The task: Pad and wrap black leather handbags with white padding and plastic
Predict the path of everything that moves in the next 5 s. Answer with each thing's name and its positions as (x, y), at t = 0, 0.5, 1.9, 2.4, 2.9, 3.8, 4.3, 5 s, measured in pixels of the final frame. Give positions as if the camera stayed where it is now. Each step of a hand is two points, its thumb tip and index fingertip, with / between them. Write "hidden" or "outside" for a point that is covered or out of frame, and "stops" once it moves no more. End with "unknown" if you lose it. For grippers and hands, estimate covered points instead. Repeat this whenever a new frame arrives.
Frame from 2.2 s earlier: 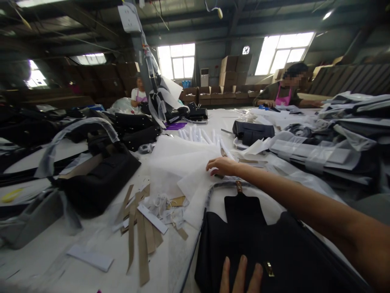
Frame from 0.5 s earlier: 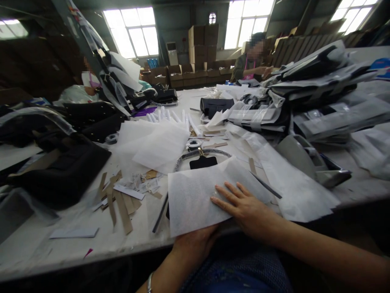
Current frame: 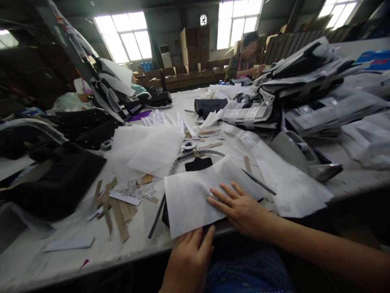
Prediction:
white foam padding sheet: (204, 195) (208, 188) (206, 190) (207, 190) (206, 190) (207, 190) (206, 187) (205, 180)
left hand: (211, 243)/(218, 228) (209, 207)/(211, 193) (211, 209)/(212, 198) (211, 208)/(213, 198) (211, 208)/(213, 197) (210, 208)/(211, 196) (193, 202)/(199, 188) (197, 178)/(194, 175)
right hand: (229, 212)/(208, 200) (225, 220)/(210, 196) (226, 202)/(212, 195) (225, 203)/(216, 197) (225, 204)/(210, 192) (223, 203)/(212, 185) (226, 207)/(214, 183) (218, 174)/(214, 173)

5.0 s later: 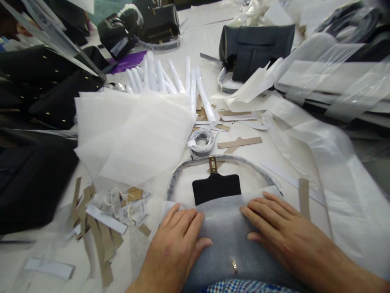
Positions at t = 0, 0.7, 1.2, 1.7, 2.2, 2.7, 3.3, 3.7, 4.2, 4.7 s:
white foam padding sheet: (225, 240) (228, 244) (228, 243) (231, 248) (232, 267) (237, 271) (237, 283) outside (231, 292) (223, 290)
black leather handbag with gold clasp: (224, 234) (225, 236) (225, 236) (227, 239) (228, 244) (231, 249) (231, 256) (230, 258) (227, 258) (224, 254)
left hand: (213, 240)/(206, 218) (209, 224)/(209, 211) (207, 220)/(210, 211) (230, 287)/(225, 234) outside/(234, 256) outside/(234, 260) outside/(232, 263) outside outside outside
right hand: (251, 232)/(241, 214) (246, 213)/(233, 204) (244, 209)/(232, 203) (254, 272)/(238, 227) (253, 269)/(235, 231) (217, 200)/(213, 191) (242, 280)/(223, 270) (242, 284)/(224, 273) (238, 284)/(226, 269) (233, 269)/(231, 266)

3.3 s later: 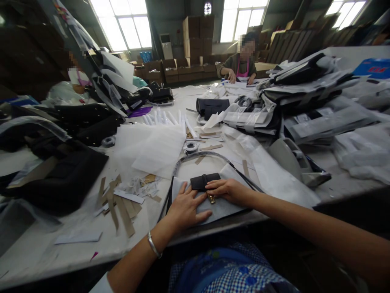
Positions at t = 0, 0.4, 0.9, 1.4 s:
white foam padding sheet: (213, 201) (214, 200) (209, 199) (206, 198)
left hand: (210, 213)/(210, 194) (212, 213)/(213, 198) (215, 222)/(223, 212) (217, 226)/(223, 212)

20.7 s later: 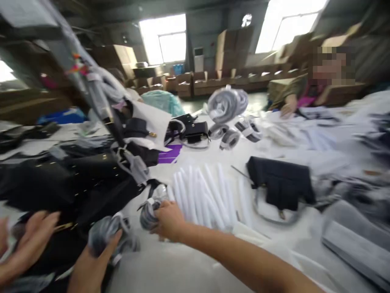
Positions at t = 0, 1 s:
coiled plastic-wrapped strap: (152, 213) (361, 126)
right hand: (154, 233)/(159, 223) (362, 128)/(347, 136)

